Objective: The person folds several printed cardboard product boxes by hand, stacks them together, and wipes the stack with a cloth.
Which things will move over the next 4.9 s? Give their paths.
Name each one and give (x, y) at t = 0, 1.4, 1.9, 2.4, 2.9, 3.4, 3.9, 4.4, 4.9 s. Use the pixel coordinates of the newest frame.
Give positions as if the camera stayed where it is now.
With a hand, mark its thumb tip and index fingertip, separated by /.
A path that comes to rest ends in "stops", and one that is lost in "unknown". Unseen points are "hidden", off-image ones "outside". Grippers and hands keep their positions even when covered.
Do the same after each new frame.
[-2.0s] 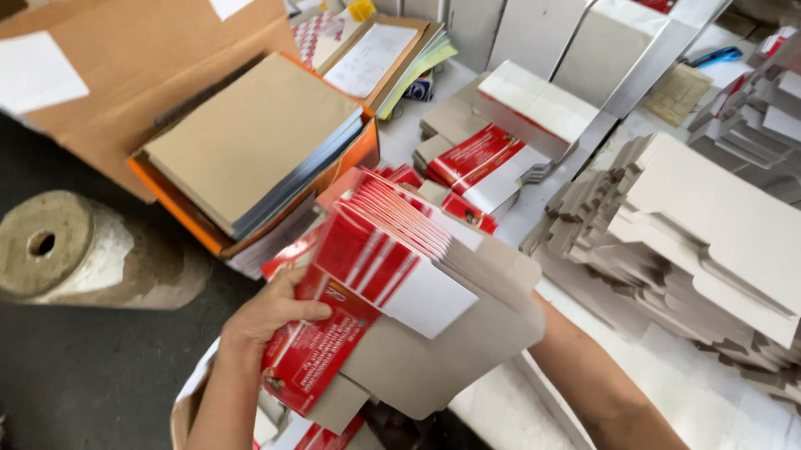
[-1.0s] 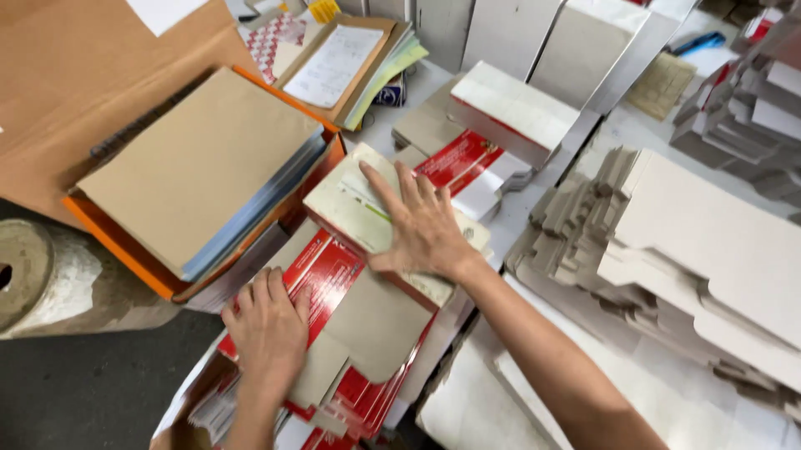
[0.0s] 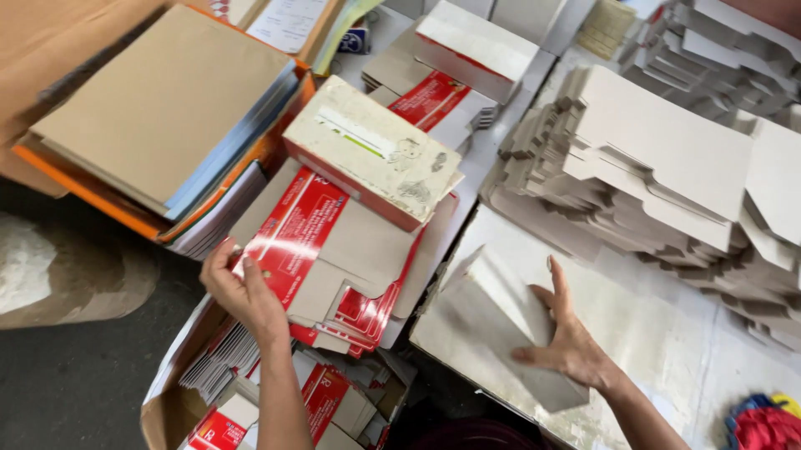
stack of red printed flat cartons: (328, 250) (293, 199) stops
long white block: (507, 328) (283, 220) stops
left hand: (248, 257)/(235, 241) (381, 320)/(330, 298) (377, 326)/(309, 299) (398, 243)/(364, 194) (535, 318)/(551, 287) (599, 423)/(612, 405) (638, 446)/(636, 421) (643, 426)/(635, 397) outside
right hand: (512, 354)/(555, 254) (415, 146)/(476, 118) (424, 191)/(478, 154) (508, 294)/(550, 259) (682, 386)/(742, 369) (746, 396)/outside (680, 379)/(747, 374) (688, 444)/(749, 430) outside/(719, 440)

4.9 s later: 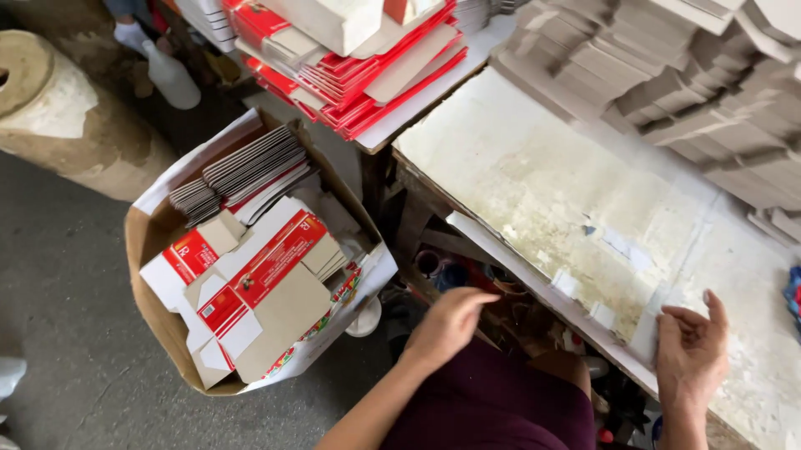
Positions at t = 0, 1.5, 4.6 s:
left hand: (481, 308)/(494, 296) (797, 78)/outside (461, 237)/(459, 231)
right hand: (667, 315)/(709, 297) (674, 320)/(710, 293) outside

